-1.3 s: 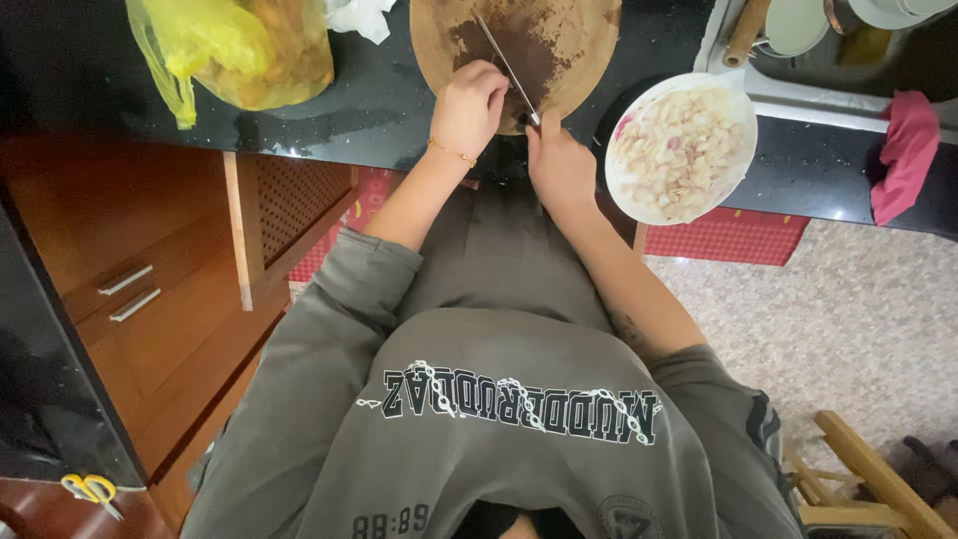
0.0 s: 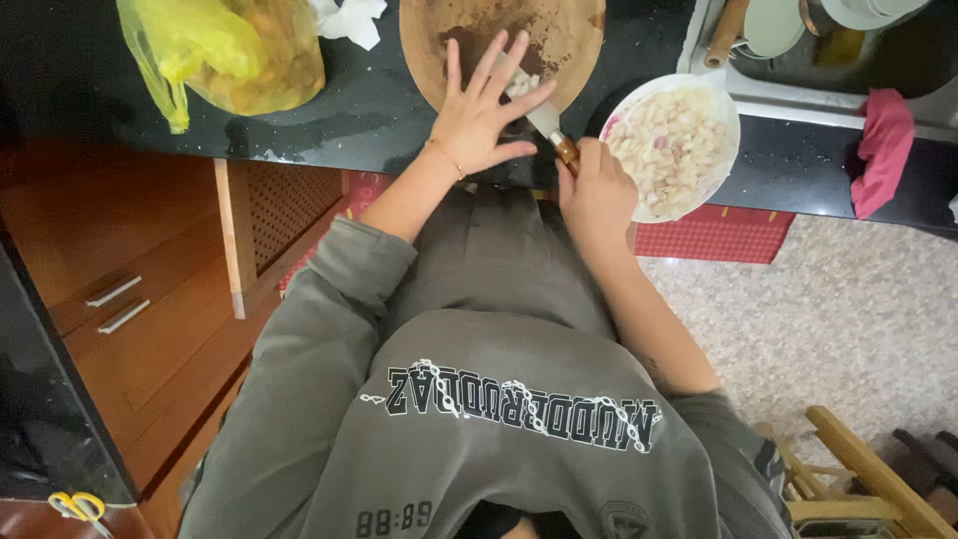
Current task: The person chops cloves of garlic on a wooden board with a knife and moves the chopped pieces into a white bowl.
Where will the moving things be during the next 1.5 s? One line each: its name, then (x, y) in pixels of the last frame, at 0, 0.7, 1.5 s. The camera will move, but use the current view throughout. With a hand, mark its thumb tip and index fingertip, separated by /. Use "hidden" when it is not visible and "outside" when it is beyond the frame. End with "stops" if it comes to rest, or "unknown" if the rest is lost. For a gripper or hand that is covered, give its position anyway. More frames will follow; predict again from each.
garlic pieces: (521, 84) (517, 62) (550, 87)
left hand: (544, 152)/(558, 81) (519, 95)/(454, 23) (576, 101)/(547, 35)
right hand: (563, 163)/(582, 153) (551, 171)/(556, 169) (560, 180)/(558, 184)

